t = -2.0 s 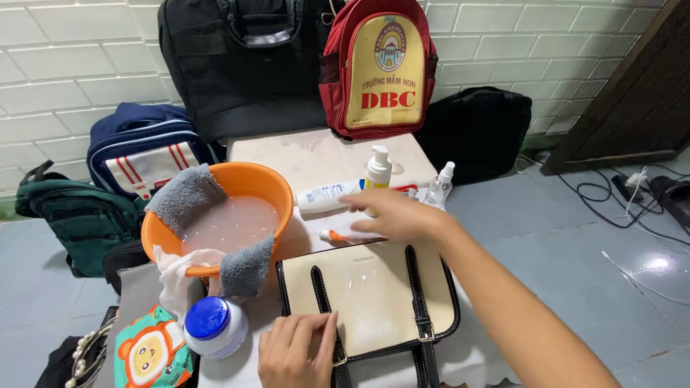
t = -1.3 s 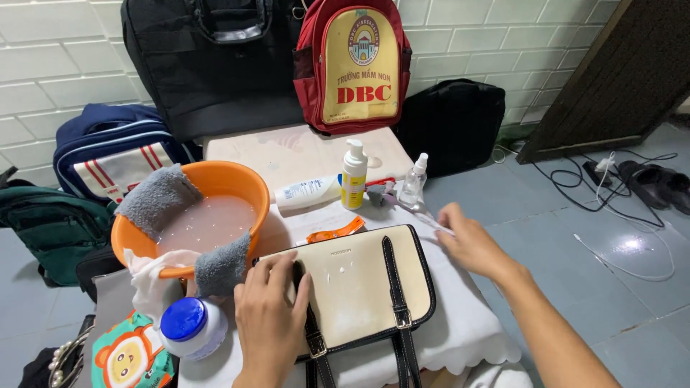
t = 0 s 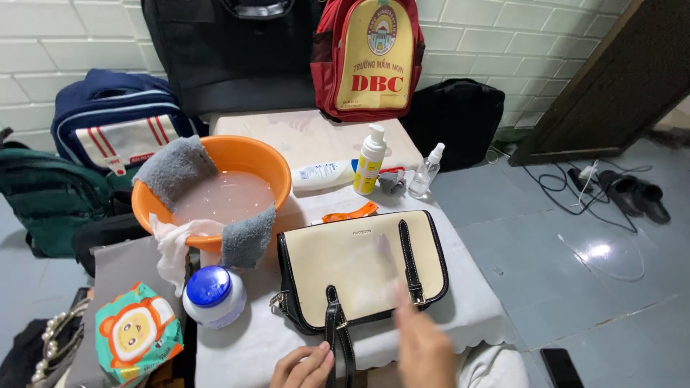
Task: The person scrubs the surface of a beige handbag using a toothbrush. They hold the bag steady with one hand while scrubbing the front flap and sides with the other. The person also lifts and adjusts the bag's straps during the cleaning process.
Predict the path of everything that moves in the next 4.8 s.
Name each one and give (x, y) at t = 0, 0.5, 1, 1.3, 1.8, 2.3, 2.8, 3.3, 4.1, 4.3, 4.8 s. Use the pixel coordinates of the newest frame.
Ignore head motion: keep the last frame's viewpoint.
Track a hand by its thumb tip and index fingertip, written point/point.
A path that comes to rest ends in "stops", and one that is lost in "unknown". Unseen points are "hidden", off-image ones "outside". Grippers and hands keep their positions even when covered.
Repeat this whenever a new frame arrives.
purple and white toothbrush: (396, 276) (349, 301) (362, 273) (329, 273) (379, 272) (401, 277) (370, 297) (352, 303) (362, 321) (361, 291) (340, 252)
left hand: (332, 359)/(335, 355) (329, 367)/(333, 357) (328, 366)/(334, 357) (329, 364)/(334, 355) (327, 365)/(332, 356) (335, 280)/(305, 255) (318, 324)/(314, 327) (316, 330)/(311, 331) (320, 340)/(314, 338) (320, 336)/(318, 331) (327, 345)/(326, 333)
right hand: (400, 318)/(397, 290) (368, 348)/(360, 312) (368, 316)/(363, 279) (343, 315)/(335, 277) (381, 315)/(383, 278) (407, 313)/(406, 283) (388, 332)/(377, 303) (369, 341)/(362, 305) (389, 358)/(377, 321) (401, 302)/(367, 288) (371, 229)/(342, 242)

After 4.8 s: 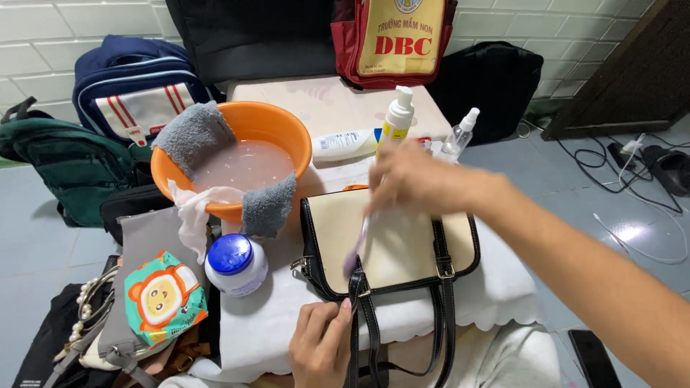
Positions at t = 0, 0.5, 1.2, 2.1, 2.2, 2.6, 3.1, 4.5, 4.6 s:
purple and white toothbrush: (367, 223) (373, 220) (359, 218) (343, 235) (394, 211) (425, 239) (363, 255) (427, 255) (426, 252)
left hand: (351, 317)/(350, 305) (349, 314)/(349, 309) (347, 310)/(342, 322) (332, 277)/(325, 292) (331, 275)/(326, 293) (328, 276)/(324, 297) (331, 278)/(324, 294) (367, 179)/(348, 190) (368, 178)/(349, 193)
right hand: (400, 201)/(370, 212) (411, 203)/(382, 208) (394, 217)/(368, 208) (363, 274)/(351, 236) (406, 238)/(400, 218) (432, 271)/(430, 243) (377, 292)/(372, 260) (443, 267)/(436, 267) (456, 263)/(464, 270)

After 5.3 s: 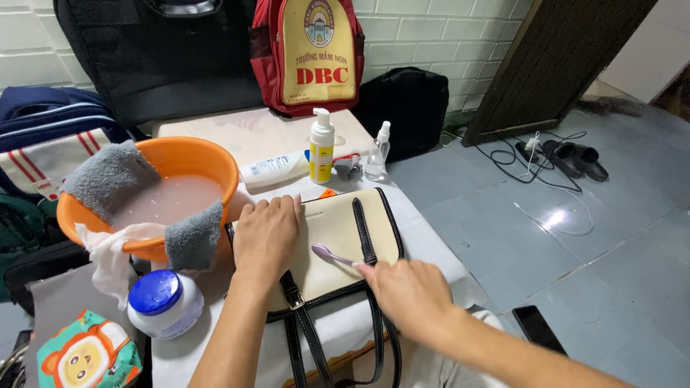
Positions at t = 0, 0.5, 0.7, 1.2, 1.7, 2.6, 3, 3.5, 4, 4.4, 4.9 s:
purple and white toothbrush: (354, 264) (362, 232) (387, 229) (358, 294) (325, 327) (417, 267) (400, 262) (413, 275) (391, 216) (383, 248) (401, 243)
left hand: (298, 197)/(286, 215) (298, 200)/(286, 218) (296, 203)/(284, 214) (295, 200)/(281, 215) (297, 199)/(285, 212) (367, 232)/(356, 233) (358, 286)/(363, 268) (357, 288)/(361, 279) (361, 285)/(359, 285) (357, 290)/(361, 279) (356, 292)/(361, 279)
right hand: (357, 259)/(385, 291) (366, 233)/(392, 258) (405, 237)/(405, 236) (369, 303)/(376, 341) (338, 341)/(333, 366) (432, 274)/(435, 288) (416, 272)/(418, 282) (427, 287)/(431, 298) (408, 230)/(404, 225) (398, 263)/(404, 260) (429, 268)/(412, 246)

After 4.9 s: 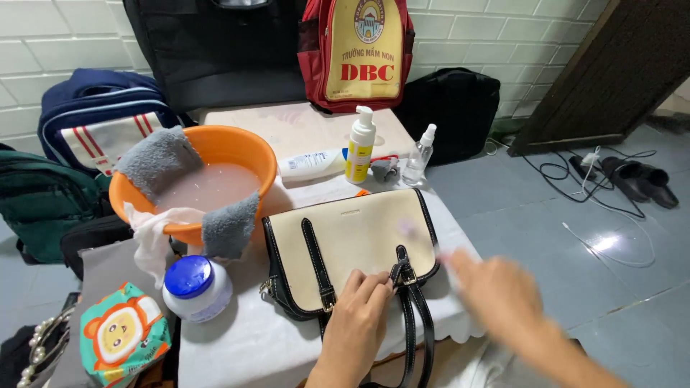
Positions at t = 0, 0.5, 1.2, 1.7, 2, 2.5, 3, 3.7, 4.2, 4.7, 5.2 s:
purple and white toothbrush: (436, 251) (435, 211) (400, 229) (420, 229) (423, 239) (428, 249) (428, 258) (454, 305) (453, 308) (454, 305) (381, 273)
right hand: (464, 281)/(447, 256) (448, 223)/(462, 233) (413, 248)/(419, 241) (434, 239)/(446, 247) (439, 251)/(451, 261) (448, 264)/(452, 267) (446, 274)/(458, 279) (468, 320)/(486, 338) (473, 323)/(483, 338) (477, 320)/(485, 335) (399, 281)/(420, 291)

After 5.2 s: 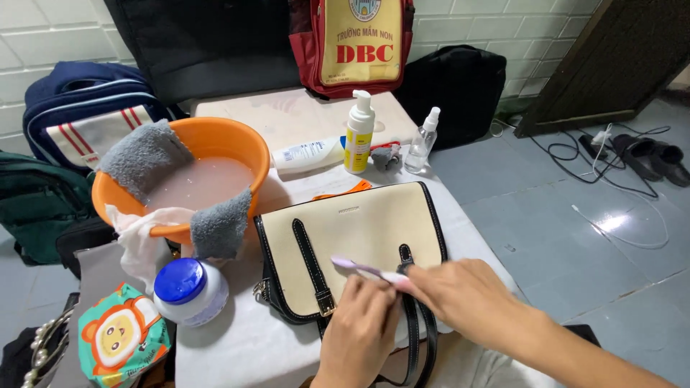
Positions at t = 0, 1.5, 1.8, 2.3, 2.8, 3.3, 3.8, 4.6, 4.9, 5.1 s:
purple and white toothbrush: (385, 276) (420, 255) (429, 219) (432, 239) (460, 269) (441, 255) (470, 305) (443, 266) (365, 250) (382, 297)
left hand: (397, 303)/(398, 298) (393, 301)/(387, 299) (392, 300)/(387, 296) (395, 301)/(390, 298) (394, 299)/(390, 299) (394, 299)/(390, 299) (395, 297)/(390, 296) (387, 317)/(374, 281) (310, 294)/(264, 273) (308, 292)/(265, 273)
right hand: (404, 284)/(428, 293) (436, 264)/(454, 282) (448, 225)/(456, 239) (447, 246)/(460, 258) (477, 280)/(503, 304) (458, 272)/(479, 292) (491, 321)/(501, 346) (465, 295)/(472, 319) (377, 262)/(403, 273) (400, 309)/(423, 316)

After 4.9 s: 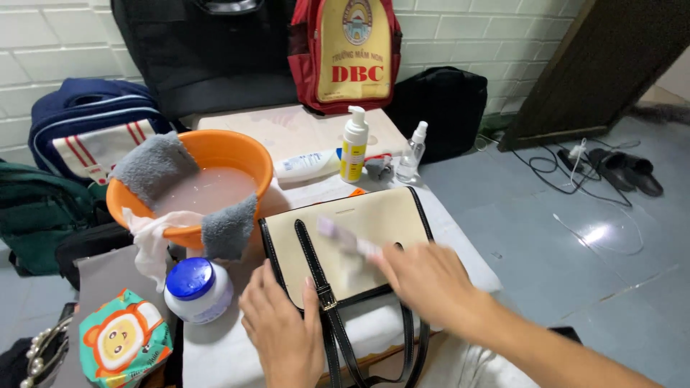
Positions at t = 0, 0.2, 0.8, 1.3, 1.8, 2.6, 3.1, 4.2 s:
purple and white toothbrush: (363, 247) (378, 292) (404, 223) (431, 230) (450, 265) (378, 270) (412, 258) (438, 320)
right hand: (375, 257)/(398, 269) (396, 302)/(416, 310) (418, 233)/(442, 244) (447, 240)/(471, 265) (462, 276)/(491, 301) (401, 261)/(427, 277) (434, 256)/(460, 275) (450, 344)/(453, 366)

